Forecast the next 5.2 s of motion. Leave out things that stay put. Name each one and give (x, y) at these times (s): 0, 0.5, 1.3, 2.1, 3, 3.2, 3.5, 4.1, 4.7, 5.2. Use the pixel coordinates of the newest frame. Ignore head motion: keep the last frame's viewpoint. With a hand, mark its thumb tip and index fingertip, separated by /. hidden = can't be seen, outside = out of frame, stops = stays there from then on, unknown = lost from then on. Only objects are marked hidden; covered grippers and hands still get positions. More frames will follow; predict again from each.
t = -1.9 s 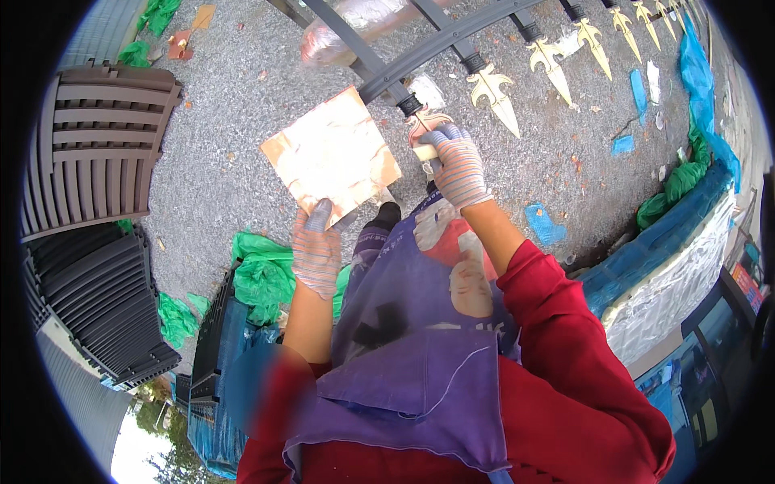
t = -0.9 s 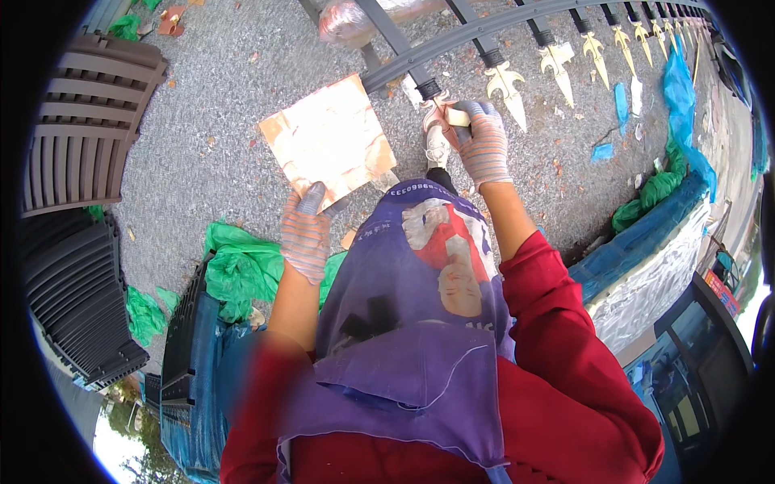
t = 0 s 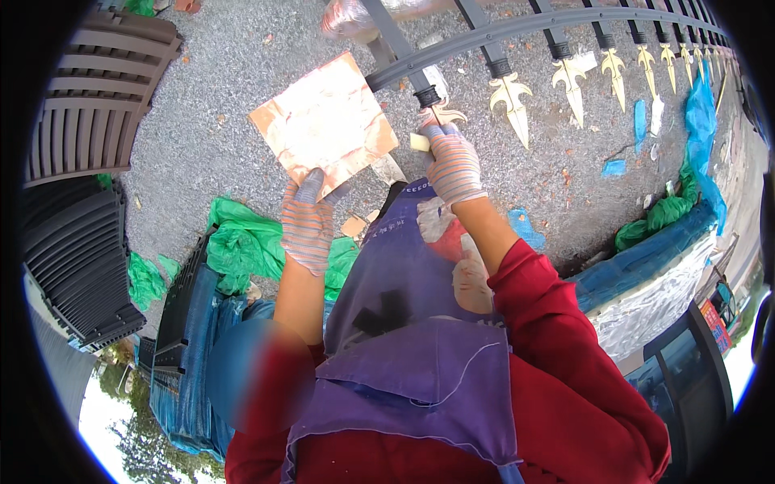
copper-painted cardboard square: (323, 126) (364, 115) (444, 120) (394, 115) (386, 120) (390, 114) (385, 120) (382, 115) (397, 108) (465, 117)
small yellow sponge: (420, 143) (479, 156) (463, 146) (509, 93) (527, 141) (520, 102) (528, 122) (509, 120) (537, 166) (503, 121)
left hand: (313, 180)/(308, 168) (344, 175)/(343, 157) (426, 171)/(424, 169) (370, 172)/(368, 164) (371, 165)/(366, 159) (368, 167)/(364, 159) (367, 171)/(363, 163) (353, 169)/(357, 162) (383, 153)/(381, 147) (450, 163)/(449, 162)
right hand: (429, 155)/(429, 138) (473, 164)/(479, 148) (468, 148)/(470, 132) (514, 100)/(520, 89) (521, 141)/(531, 132) (515, 114)/(526, 105) (519, 127)/(528, 119) (508, 130)/(515, 119) (527, 167)/(536, 159) (499, 128)/(503, 109)

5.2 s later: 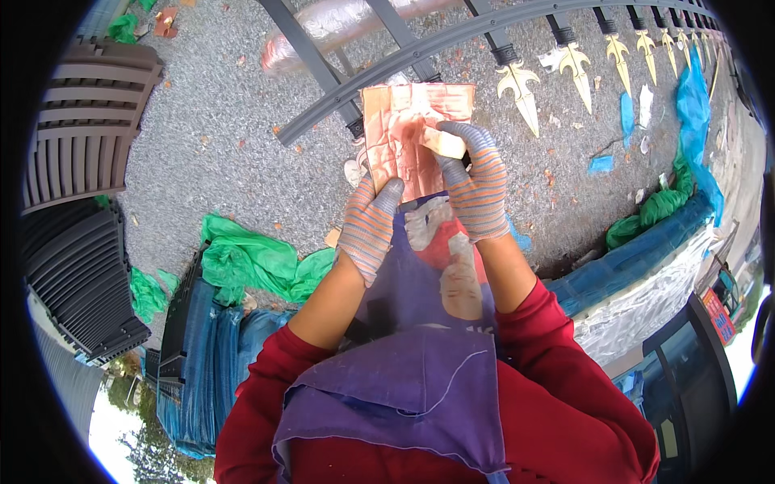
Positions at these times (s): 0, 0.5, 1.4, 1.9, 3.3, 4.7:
copper-painted cardboard square: (412, 138) (417, 142) (330, 128) (334, 128) (339, 122) (337, 123)
small yellow sponge: (443, 143) (438, 156) (493, 88) (453, 133) (466, 110) (484, 97)
left hand: (397, 187)/(398, 185) (389, 191)/(386, 191) (312, 179)/(309, 176) (316, 182)/(314, 176) (317, 179)/(315, 170) (315, 178)/(313, 170)
right hand: (440, 150)/(442, 129) (444, 159)/(438, 141) (482, 97)/(490, 86) (451, 139)/(463, 126) (449, 113)/(462, 109) (477, 107)/(481, 92)

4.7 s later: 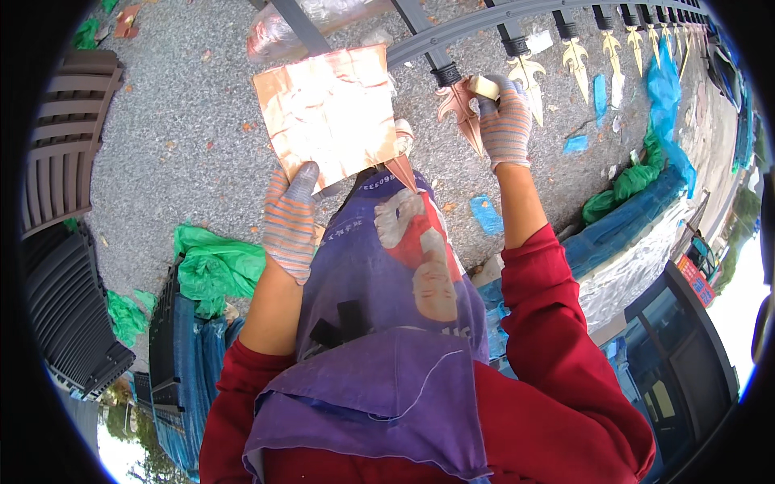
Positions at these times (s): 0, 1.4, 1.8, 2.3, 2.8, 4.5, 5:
copper-painted cardboard square: (328, 116) (326, 108) (319, 111) (314, 113) (317, 109) (376, 108) (441, 120)
small yellow sponge: (483, 87) (457, 72) (448, 85) (437, 86) (431, 85) (491, 163) (507, 136)
left hand: (308, 179)/(302, 170) (302, 163)/(297, 142) (299, 165)/(293, 144) (299, 166)/(291, 152) (296, 164)/(291, 146) (338, 162)/(334, 144) (411, 168)/(409, 155)
right hand: (475, 97)/(481, 82) (455, 88)/(469, 76) (447, 100)/(456, 93) (427, 100)/(440, 101) (420, 101)/(431, 107) (480, 159)/(489, 149) (498, 147)/(507, 125)

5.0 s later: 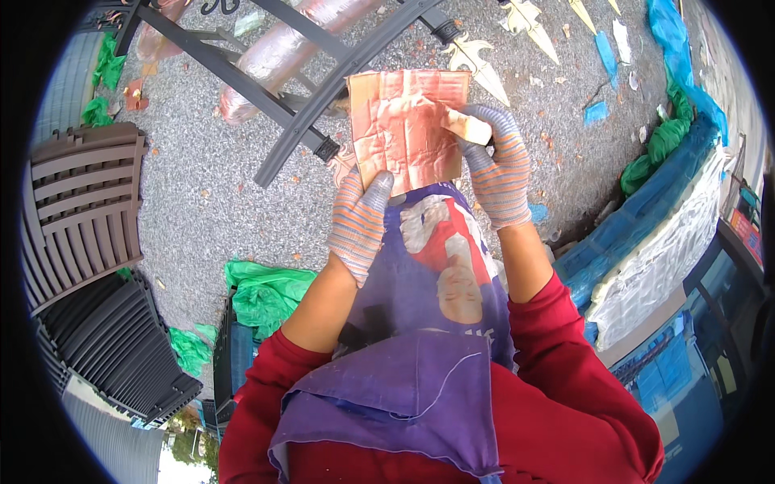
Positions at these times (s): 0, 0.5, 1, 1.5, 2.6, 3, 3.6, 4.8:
copper-painted cardboard square: (407, 128) (433, 131) (440, 119) (367, 97) (346, 102) (346, 96) (344, 93) (340, 91)
small yellow sponge: (467, 126) (464, 110) (465, 142) (508, 76) (537, 114) (533, 110) (512, 55) (497, 48)
left hand: (387, 181)/(386, 169) (418, 176)/(413, 173) (429, 167)/(424, 169) (356, 151)/(345, 143) (334, 154)/(329, 143) (333, 148)/(331, 135) (329, 149)/(324, 138) (328, 143)/(324, 135)
right hand: (461, 140)/(463, 115) (466, 123)/(463, 105) (471, 145)/(467, 122) (501, 90)/(511, 75) (525, 115)/(532, 106) (523, 112)/(530, 104) (510, 64)/(506, 49) (492, 58)/(497, 44)

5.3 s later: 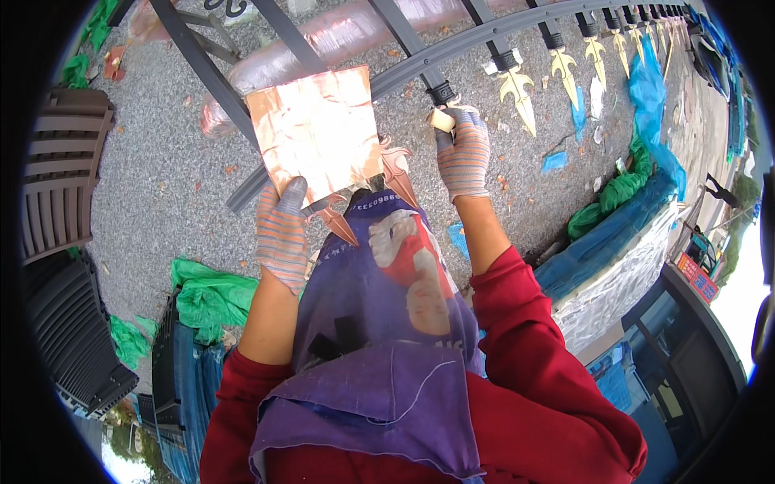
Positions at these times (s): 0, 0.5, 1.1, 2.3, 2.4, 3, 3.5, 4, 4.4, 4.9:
copper-painted cardboard square: (317, 133) (318, 135) (323, 135) (324, 136) (321, 140) (320, 136) (316, 134) (318, 131) (310, 121) (321, 117)
small yellow sponge: (442, 121) (436, 128) (448, 119) (470, 122) (486, 131) (488, 100) (503, 171) (481, 162) (491, 138) (452, 105)
right hand: (443, 129)/(445, 112) (438, 133)/(444, 117) (446, 130)/(455, 120) (464, 133)/(474, 122) (474, 138)/(485, 128) (483, 108)/(495, 98) (488, 172)/(499, 166) (477, 174)/(483, 163) (483, 142)/(492, 135) (454, 114)/(460, 100)

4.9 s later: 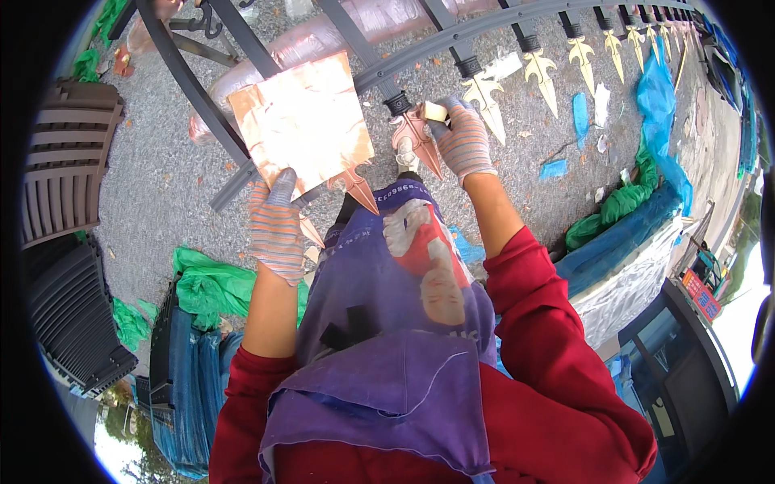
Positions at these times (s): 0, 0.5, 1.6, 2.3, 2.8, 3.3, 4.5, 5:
copper-painted cardboard square: (302, 123) (389, 98) (410, 113) (413, 121) (380, 110) stops
small yellow sponge: (432, 111) (466, 117) (468, 117) (419, 143) (487, 88) (504, 88) (513, 86) (511, 101)
left hand: (286, 178)/(281, 166) (371, 156)/(363, 150) (388, 157)/(387, 150) (391, 165)/(390, 157) (356, 163)/(358, 156) (351, 166)/(351, 156) (356, 174)/(349, 148) (345, 175)/(348, 155)
right hand: (434, 120)/(441, 106) (471, 118)/(472, 104) (463, 127)/(470, 105) (421, 144)/(428, 127) (484, 92)/(494, 83) (497, 93)/(506, 83) (510, 91)/(521, 83) (501, 106)/(511, 99)

